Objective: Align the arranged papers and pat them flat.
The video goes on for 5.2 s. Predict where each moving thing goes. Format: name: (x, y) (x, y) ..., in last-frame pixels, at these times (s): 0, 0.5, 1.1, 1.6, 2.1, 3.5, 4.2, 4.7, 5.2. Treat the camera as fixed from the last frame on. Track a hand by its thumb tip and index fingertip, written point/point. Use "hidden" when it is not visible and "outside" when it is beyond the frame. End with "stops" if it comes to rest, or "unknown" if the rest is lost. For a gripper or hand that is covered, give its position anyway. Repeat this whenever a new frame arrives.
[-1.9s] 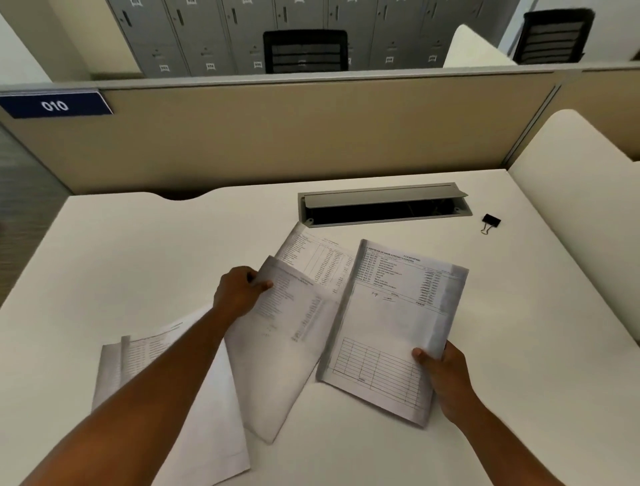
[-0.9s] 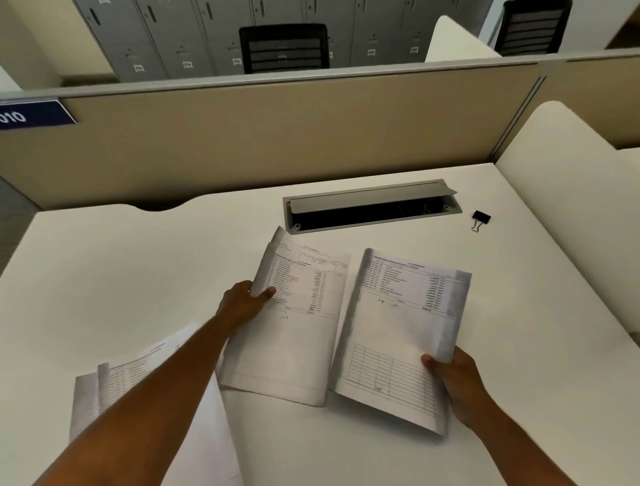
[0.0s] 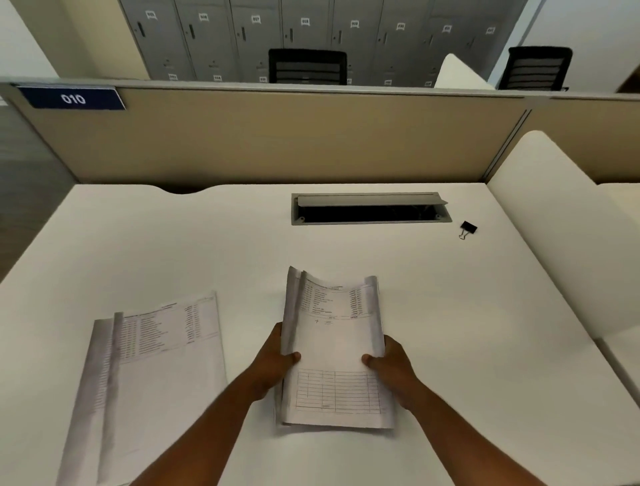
stack of printed papers: (334, 351) (341, 328) (337, 331) (340, 333) (340, 329) (321, 336) (315, 309) (361, 316) (344, 315)
left hand: (304, 353)/(293, 324) (310, 326)/(307, 308) (314, 317)/(295, 299) (309, 330)/(298, 320) (313, 342)/(286, 317) (259, 354)/(248, 338) (272, 350)/(263, 340) (292, 315)/(258, 286) (293, 323)/(294, 313)
right hand: (362, 357)/(368, 346) (369, 331)/(376, 316) (362, 317)/(380, 299) (366, 327)/(387, 303) (368, 336)/(370, 328) (375, 342)/(379, 325) (370, 329)/(381, 318) (382, 316)/(385, 302) (377, 314)/(389, 296)

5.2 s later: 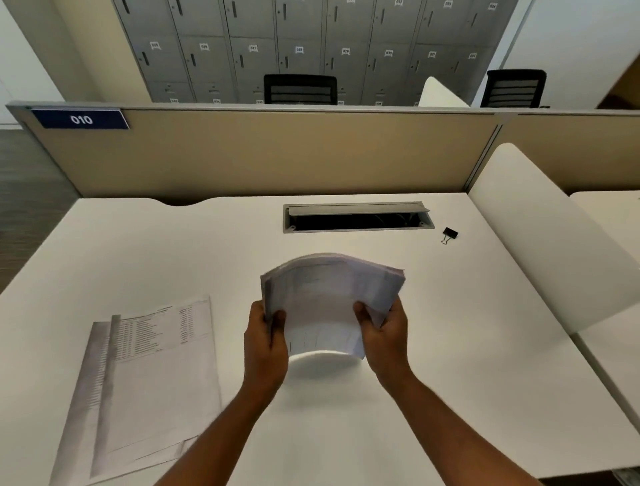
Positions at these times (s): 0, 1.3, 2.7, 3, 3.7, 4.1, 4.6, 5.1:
stack of printed papers: (326, 306) (280, 333) (272, 372) (288, 371) (324, 312) (324, 312) (324, 316) (331, 289)
printed paper sheets with gray margins: (145, 388) (145, 388) (201, 384) hidden hidden hidden hidden hidden
left hand: (279, 312)/(280, 304) (217, 345)/(215, 349) (218, 372)/(230, 375) (250, 372)/(252, 362) (282, 332)/(284, 319) (283, 314)/(274, 301) (279, 317)/(275, 302) (272, 338)/(252, 339)
right hand: (356, 305)/(367, 289) (310, 342)/(314, 327) (301, 378)/(304, 363) (316, 371)/(318, 362) (351, 306)/(361, 297) (351, 309)/(371, 286) (356, 316)/(367, 296) (353, 310)/(362, 294)

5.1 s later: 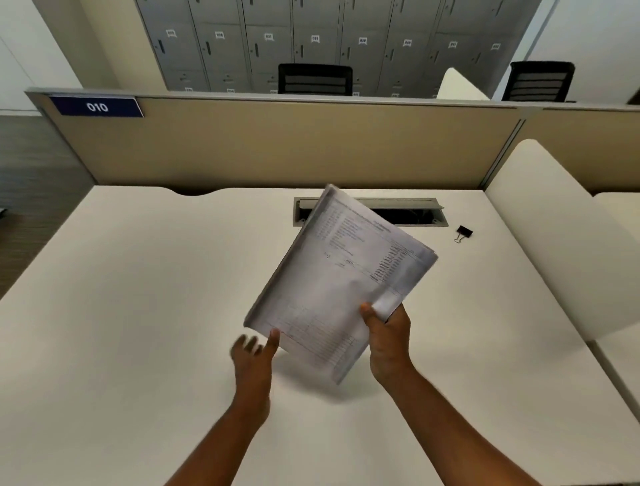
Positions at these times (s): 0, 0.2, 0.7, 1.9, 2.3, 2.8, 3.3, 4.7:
stack of printed papers: (338, 284) (334, 284) (310, 314) (309, 319) (310, 321) (310, 316) (309, 325) (316, 305)
left hand: (277, 330)/(257, 331) (277, 330)/(283, 319) (239, 318)/(244, 308) (248, 337)/(238, 324) (255, 340)/(240, 326) (255, 332)/(253, 321) (255, 340)/(245, 331) (264, 312)/(269, 296)
right hand: (360, 306)/(369, 290) (352, 309)/(364, 287) (376, 308)/(379, 293) (378, 311)/(363, 280) (373, 312)/(360, 280) (358, 323)/(362, 309) (361, 323)/(379, 304) (350, 303)/(359, 284)

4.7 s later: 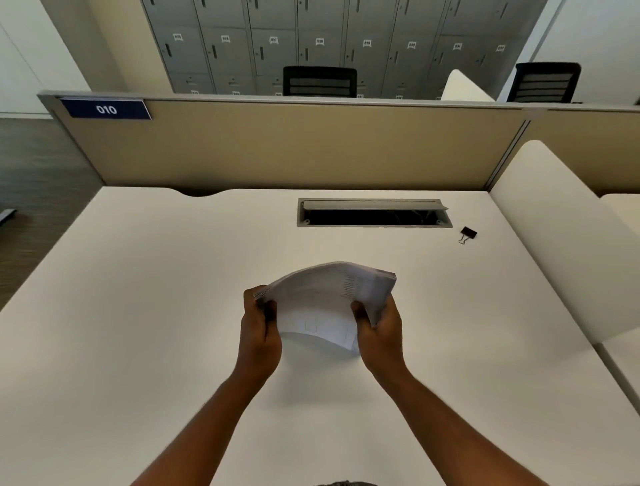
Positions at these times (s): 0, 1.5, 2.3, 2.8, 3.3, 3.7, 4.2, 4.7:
stack of printed papers: (320, 304) (319, 306) (319, 305) (320, 304) (321, 344) (321, 343) (316, 355) (308, 349)
left hand: (270, 311)/(274, 295) (273, 301)/(271, 292) (271, 314)/(277, 301) (271, 312)/(277, 297) (276, 308)/(286, 303) (275, 308)/(286, 303) (273, 317)/(283, 313) (271, 306)/(283, 307)
right hand: (354, 303)/(364, 284) (353, 304)/(366, 289) (351, 313)/(355, 304) (350, 312)/(355, 298) (352, 317)/(352, 307) (352, 319)/(354, 311) (347, 322)/(346, 314) (342, 319)/(342, 313)

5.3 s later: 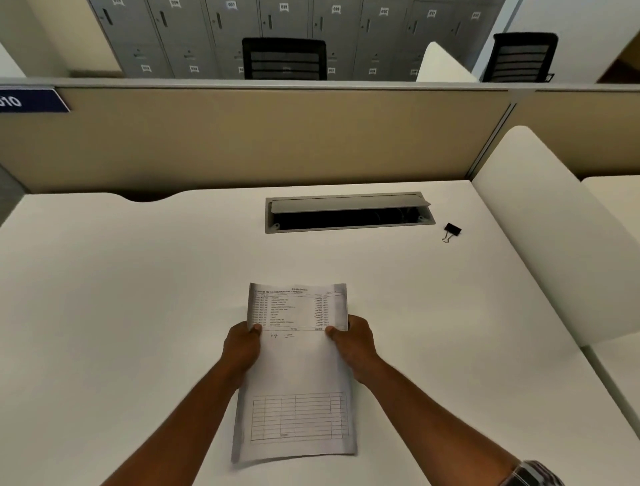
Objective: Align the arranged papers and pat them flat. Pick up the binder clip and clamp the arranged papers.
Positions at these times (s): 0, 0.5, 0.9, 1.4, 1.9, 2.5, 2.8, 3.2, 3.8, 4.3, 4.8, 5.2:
black binder clip: (452, 230) (452, 230) (452, 230) (452, 230) (452, 230) (452, 230) (452, 230) (452, 230) (442, 237) (402, 281) (330, 343) (282, 373)
left hand: (255, 324)/(262, 327) (250, 325)/(252, 333) (233, 340)/(242, 342) (239, 341)/(239, 359) (237, 330)/(228, 332) (364, 302)/(342, 275) (390, 305)/(369, 276) (392, 301)/(374, 270) (392, 299)/(373, 268) (388, 288)/(381, 280) (327, 336)/(328, 331) (274, 370)/(282, 361)
right hand: (329, 328)/(329, 321) (331, 334)/(328, 339) (331, 331)/(333, 344) (337, 336)/(341, 337) (334, 329)/(334, 329) (420, 283)/(417, 276) (439, 251)/(449, 250) (439, 231)/(462, 240) (437, 237)/(453, 241) (400, 290)/(409, 281) (338, 355)/(344, 333) (309, 365)/(308, 357)

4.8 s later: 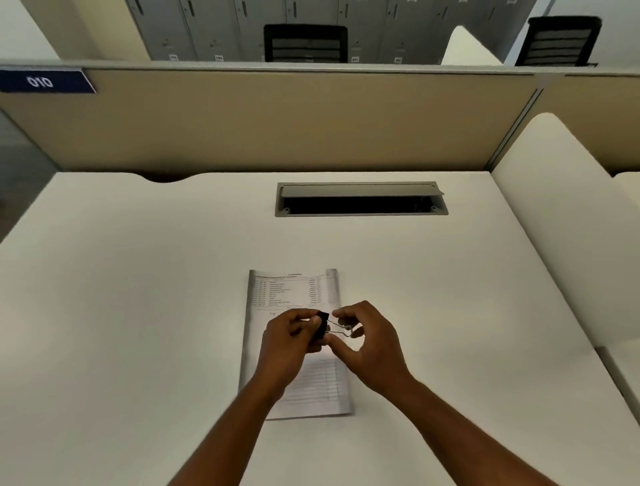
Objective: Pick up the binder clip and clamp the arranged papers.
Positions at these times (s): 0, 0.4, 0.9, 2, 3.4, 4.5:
black binder clip: (322, 325) (273, 351) (253, 361) (259, 348) (374, 340) (374, 340)
left hand: (317, 317)/(319, 313) (261, 346)/(271, 339) (230, 366)/(237, 356) (216, 357)/(230, 341) (243, 346)/(223, 340) (228, 327)/(240, 321)
right hand: (327, 336)/(335, 315) (296, 344)/(297, 336) (264, 356)/(266, 349) (207, 391)/(236, 335) (385, 324)/(394, 327) (309, 322)/(313, 309)

